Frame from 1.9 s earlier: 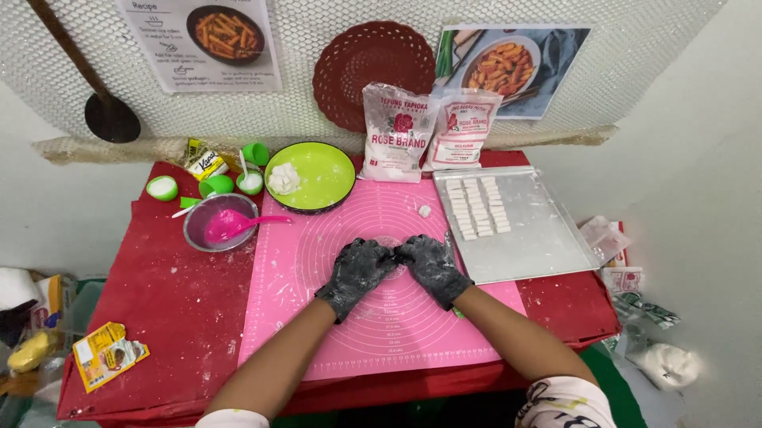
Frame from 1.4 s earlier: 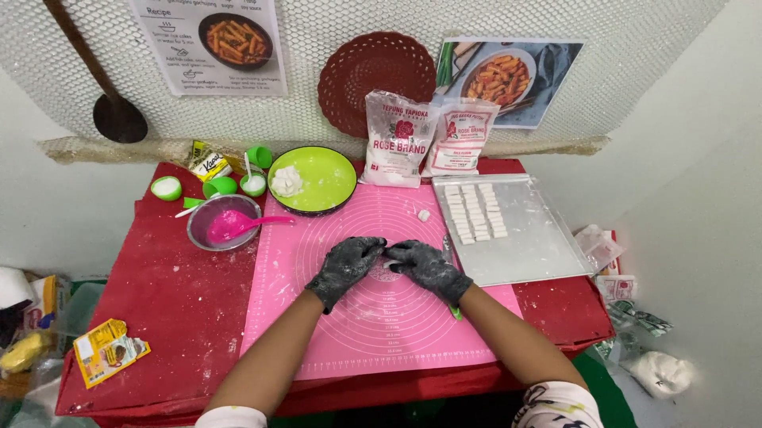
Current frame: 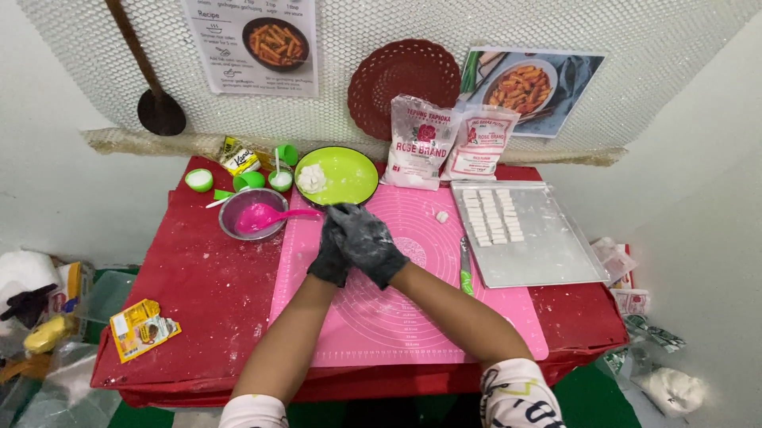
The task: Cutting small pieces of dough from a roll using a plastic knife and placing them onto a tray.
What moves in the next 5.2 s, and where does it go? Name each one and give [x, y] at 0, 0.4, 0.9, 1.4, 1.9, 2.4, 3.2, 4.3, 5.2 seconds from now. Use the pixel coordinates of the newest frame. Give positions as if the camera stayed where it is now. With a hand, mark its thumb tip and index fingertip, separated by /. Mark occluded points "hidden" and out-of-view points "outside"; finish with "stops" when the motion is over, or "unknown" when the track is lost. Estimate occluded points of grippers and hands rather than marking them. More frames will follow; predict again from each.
pink plastic spoon: [268, 216] [264, 216] [255, 208] [365, 226] [378, 232] [379, 232] [382, 233] [385, 231] [275, 215]
left hand: [340, 200]/[368, 198] [331, 205]/[355, 198] [330, 207]/[349, 195] [316, 207]/[347, 196] [328, 214]/[361, 207] [329, 215]/[367, 208] [326, 216]/[367, 207] [335, 207]/[353, 206] [329, 212]/[347, 213]
right hand: [332, 230]/[325, 209] [290, 223]/[292, 198] [296, 228]/[295, 215] [417, 242]/[407, 224] [426, 252]/[416, 236] [426, 249]/[416, 237] [427, 250]/[417, 241] [433, 249]/[424, 233] [302, 211]/[293, 201]

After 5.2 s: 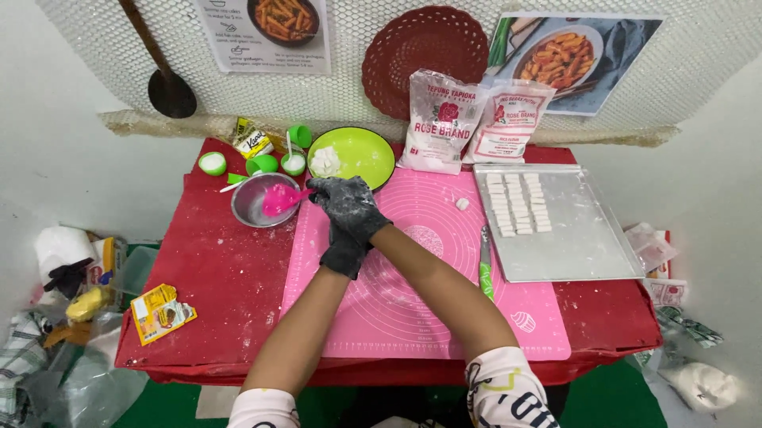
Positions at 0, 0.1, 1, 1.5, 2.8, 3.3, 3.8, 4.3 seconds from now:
left hand: [342, 195]/[360, 196] [343, 195]/[363, 194] [386, 201]/[410, 204] [399, 211]/[417, 215] [378, 203]/[393, 202] [378, 201]/[392, 201] [379, 202]/[394, 203] [377, 201]/[393, 209]
right hand: [314, 195]/[305, 184] [309, 198]/[304, 183] [434, 207]/[423, 187] [429, 215]/[421, 199] [399, 252]/[397, 240] [408, 237]/[405, 225] [412, 244]/[405, 245] [423, 231]/[413, 223]

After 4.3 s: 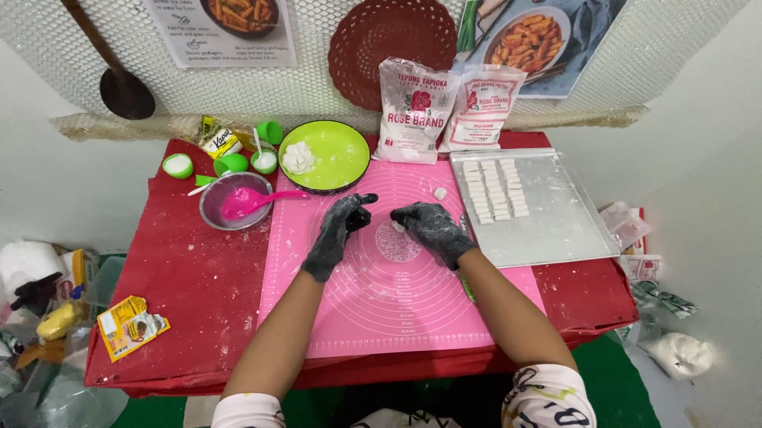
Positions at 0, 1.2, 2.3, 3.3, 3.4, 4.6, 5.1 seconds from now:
small white dough piece: [398, 226] [395, 233] [398, 236] [399, 238] [397, 238] [398, 238] [402, 247]
left hand: [352, 193]/[369, 201] [393, 239]/[393, 226] [389, 237]/[386, 234] [383, 238]/[376, 235] [383, 238]/[376, 235] [382, 240]/[377, 235] [380, 229]/[375, 224]
right hand: [401, 221]/[391, 214] [401, 229]/[395, 224] [404, 231]/[399, 229] [405, 231]/[400, 227] [406, 235]/[401, 232] [403, 238]/[397, 234] [407, 228]/[400, 226]

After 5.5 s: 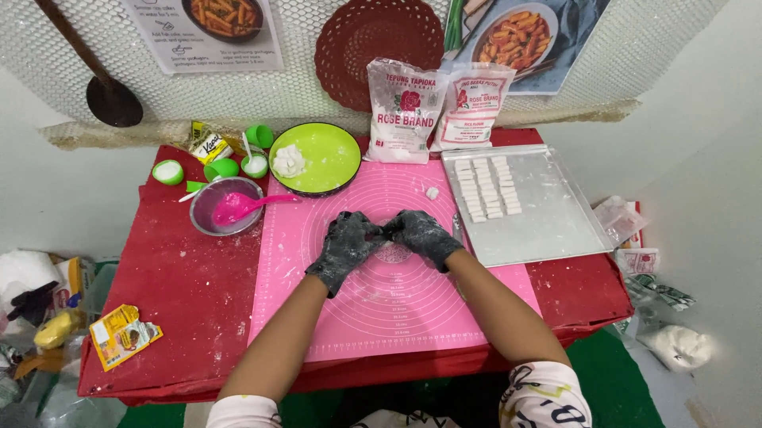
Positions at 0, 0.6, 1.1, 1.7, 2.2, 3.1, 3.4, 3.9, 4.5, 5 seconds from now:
left hand: [379, 239]/[374, 232] [362, 211]/[357, 215] [355, 219]/[350, 219] [361, 221]/[356, 212] [359, 221]/[357, 211] [361, 221]/[357, 212] [362, 221]/[358, 212] [356, 222]/[357, 211] [358, 217]/[354, 213] [353, 216]/[354, 212]
right hand: [388, 240]/[381, 234] [392, 234]/[391, 239] [353, 250]/[357, 214] [348, 196]/[362, 166] [369, 291]/[370, 245] [353, 262]/[362, 216] [352, 240]/[361, 203] [387, 319]/[386, 272] [348, 271]/[362, 222] [357, 279]/[370, 231]

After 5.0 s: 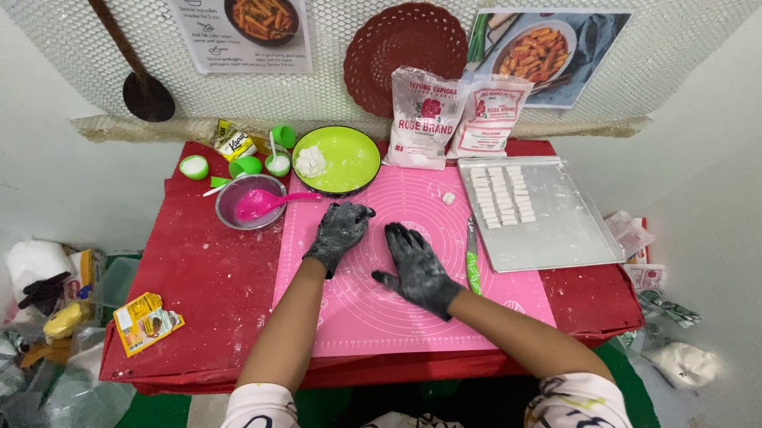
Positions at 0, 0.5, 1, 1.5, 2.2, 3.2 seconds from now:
left hand: [367, 217]/[368, 214] [364, 217]/[371, 212] [367, 217]/[366, 211] [355, 208]/[353, 205] stops
right hand: [373, 277]/[386, 232] [413, 316]/[419, 267] [363, 257]/[367, 216] [357, 218]/[367, 183] [361, 280]/[361, 234] [349, 265]/[351, 219]

